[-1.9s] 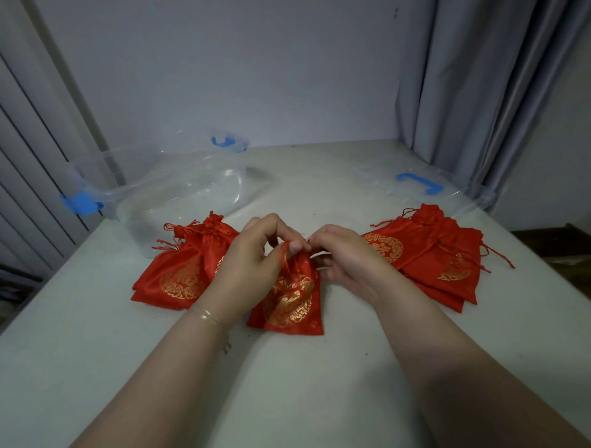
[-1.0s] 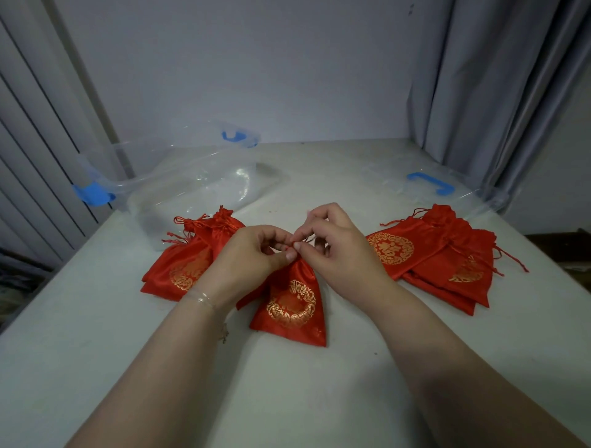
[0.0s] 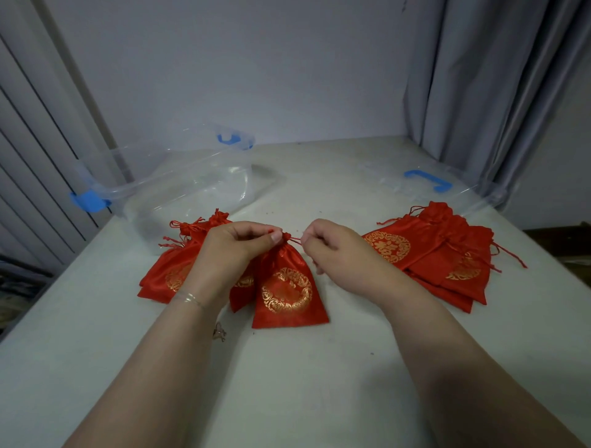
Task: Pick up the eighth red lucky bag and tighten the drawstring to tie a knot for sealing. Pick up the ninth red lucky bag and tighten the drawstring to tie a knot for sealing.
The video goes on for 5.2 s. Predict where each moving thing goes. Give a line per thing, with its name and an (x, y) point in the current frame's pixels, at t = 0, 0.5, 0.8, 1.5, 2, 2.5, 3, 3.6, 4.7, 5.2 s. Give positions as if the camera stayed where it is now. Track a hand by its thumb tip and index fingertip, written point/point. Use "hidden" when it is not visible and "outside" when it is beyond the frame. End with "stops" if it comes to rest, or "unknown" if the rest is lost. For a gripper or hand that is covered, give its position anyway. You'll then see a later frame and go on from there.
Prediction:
red satin drawstring bag with gold emblem: (287, 288) (289, 282) (296, 292) (294, 297) (289, 299) (286, 306) (294, 299) (261, 235) (243, 219) (243, 219)
red satin drawstring bag with gold emblem: (395, 244) (395, 244) (395, 244) (395, 244) (395, 244) (395, 244) (395, 244) (380, 244) (287, 262) (297, 282)
left hand: (281, 235)/(281, 231) (280, 238)/(279, 232) (292, 249)/(290, 236) (291, 241)/(296, 238) (296, 239)/(300, 236) (298, 248)/(299, 243) (297, 240)/(290, 244) (235, 217)/(226, 218) (288, 242)/(296, 230) (272, 220)/(287, 224)
right hand: (299, 237)/(301, 252) (293, 253)/(313, 260) (313, 222)/(301, 202) (298, 230)/(300, 241) (304, 243)/(293, 239) (306, 255)/(304, 253) (315, 245)/(318, 247) (346, 247)/(369, 231) (309, 211)/(304, 200) (322, 220)/(321, 241)

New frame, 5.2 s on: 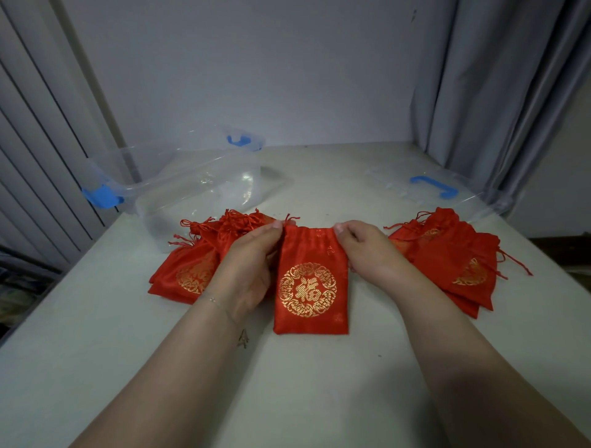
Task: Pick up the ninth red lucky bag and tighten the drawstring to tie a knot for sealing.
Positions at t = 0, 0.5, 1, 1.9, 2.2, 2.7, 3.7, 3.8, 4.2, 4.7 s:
red satin drawstring bag with gold emblem: (311, 283) (307, 279) (295, 277) (315, 266) (321, 263) (331, 262) (318, 274) (316, 282) (326, 308) (315, 314)
left hand: (284, 221)/(299, 226) (273, 220)/(283, 221) (261, 218)/(273, 222) (247, 215)/(260, 215) (235, 209)/(252, 214) (236, 209)/(250, 220) (330, 250)/(323, 209) (332, 263)/(328, 211) (327, 259)/(326, 234) (325, 273)/(326, 255)
right hand: (332, 222)/(331, 243) (329, 236)/(328, 236) (340, 234)/(330, 248) (357, 219)/(355, 229) (372, 220)/(359, 221) (353, 197)/(349, 208) (309, 223)/(301, 227) (313, 218)/(305, 227) (313, 227)/(300, 242) (334, 215)/(322, 232)

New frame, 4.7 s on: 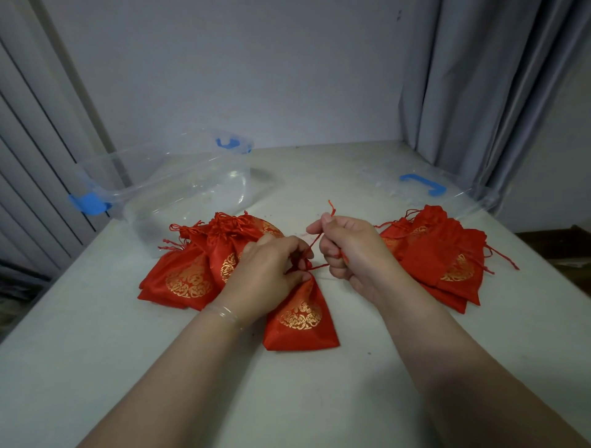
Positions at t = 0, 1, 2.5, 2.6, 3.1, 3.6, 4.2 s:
red satin drawstring bag with gold emblem: (302, 314) (328, 300) (328, 285) (334, 288) (285, 299) (284, 314) (273, 307)
left hand: (314, 273)/(314, 255) (295, 253)/(294, 245) (309, 245)/(306, 251) (312, 244)/(308, 250) (292, 228)/(292, 248) (304, 267)/(302, 260) (294, 257)/(294, 256)
right hand: (321, 215)/(309, 232) (306, 234)/(289, 230) (316, 232)/(315, 233) (311, 239)/(307, 241) (301, 242)/(300, 242) (292, 252)/(289, 249) (295, 253)/(278, 242)

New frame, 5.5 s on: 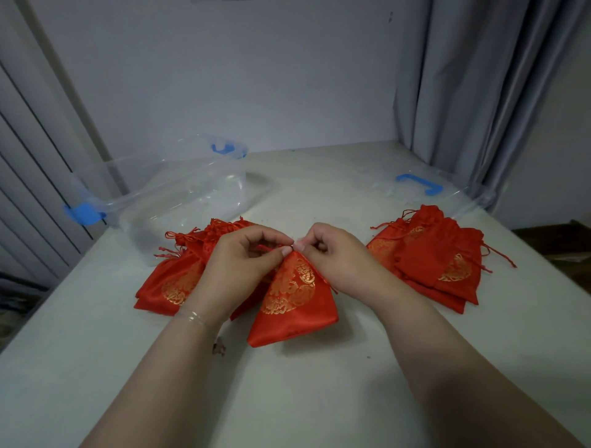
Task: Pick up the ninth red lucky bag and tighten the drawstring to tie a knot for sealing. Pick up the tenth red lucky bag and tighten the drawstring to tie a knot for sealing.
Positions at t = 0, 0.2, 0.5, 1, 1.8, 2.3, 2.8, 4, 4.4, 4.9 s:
red satin drawstring bag with gold emblem: (293, 297) (288, 293) (295, 308) (287, 299) (288, 307) (287, 281) (270, 271) (285, 241) stops
small plain red drawstring bag: (426, 255) (426, 255) (426, 255) (426, 255) (426, 255) (426, 255) (426, 255) hidden (340, 274) (323, 289)
stack of flat red satin bags: (451, 272) (451, 272) (451, 272) (451, 272) (451, 272) (451, 272) (451, 272) (433, 261) (421, 264) (421, 264)
left hand: (290, 249)/(291, 243) (289, 251)/(293, 244) (284, 256)/(295, 249) (296, 248)/(301, 242) (303, 254)/(304, 255) (290, 245)/(284, 248) (272, 241)/(269, 237) (292, 235)/(305, 241) (299, 242)/(316, 254) (308, 257)/(310, 255)
right hand: (291, 240)/(300, 253) (294, 242)/(304, 256) (290, 248)/(298, 253) (301, 244)/(293, 244) (316, 266)/(309, 262) (311, 250)/(312, 248) (321, 220)/(324, 213) (379, 236)/(354, 216) (326, 239)/(331, 225) (320, 258)/(323, 262)

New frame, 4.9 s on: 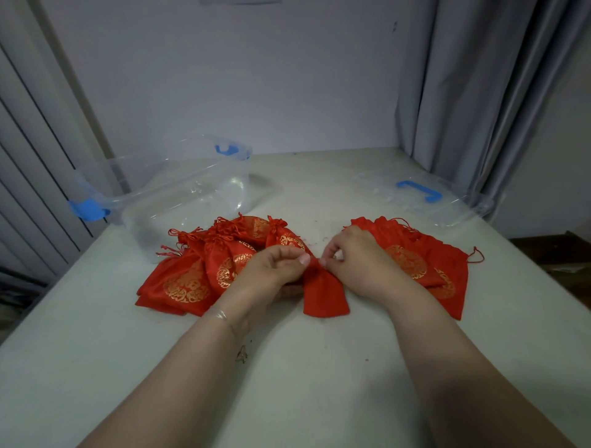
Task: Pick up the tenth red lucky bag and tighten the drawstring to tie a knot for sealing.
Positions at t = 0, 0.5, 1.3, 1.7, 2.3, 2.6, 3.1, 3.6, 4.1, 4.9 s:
small plain red drawstring bag: (324, 291) (296, 268) (314, 240) (287, 283) (298, 311) (297, 280) (268, 276) (271, 275) (295, 263) (293, 282)
left hand: (309, 259)/(311, 257) (263, 224)/(260, 209) (243, 223)/(246, 218) (269, 216)/(259, 191) (313, 268)/(308, 264) (313, 262)/(308, 248) (277, 229)/(289, 221) (287, 246)/(284, 234) (276, 243)/(285, 229) (289, 240)/(299, 233)
right hand: (320, 260)/(323, 265) (301, 239)/(303, 243) (353, 195)/(354, 207) (279, 267)/(286, 270) (319, 209)/(293, 221) (340, 199)/(323, 217) (324, 203)/(306, 224) (308, 230)/(295, 224) (291, 247)/(293, 252) (303, 247)/(299, 247)

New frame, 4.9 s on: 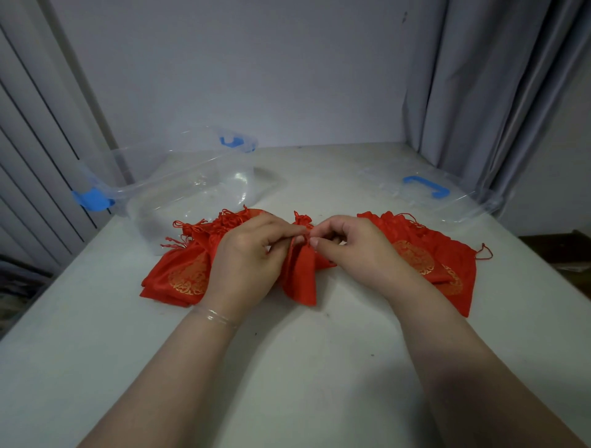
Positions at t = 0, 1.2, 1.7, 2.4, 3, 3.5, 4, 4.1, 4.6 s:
small plain red drawstring bag: (300, 275) (276, 276) (291, 277) (304, 287) (301, 269) (318, 280) (308, 264) (313, 273) (303, 276)
left hand: (296, 234)/(306, 227) (286, 221)/(292, 242) (291, 235)/(297, 233) (305, 260)/(302, 260) (291, 240)/(294, 236) (294, 250)/(292, 244) (287, 242)/(296, 237) (291, 241)/(299, 235) (294, 237)/(298, 230)
right hand: (310, 241)/(306, 241) (316, 225)/(315, 224) (305, 229)/(295, 243) (292, 241)/(291, 234) (296, 237)/(307, 255) (299, 242)/(297, 252) (296, 237)/(295, 245) (300, 230)/(297, 243) (302, 243)/(299, 240)

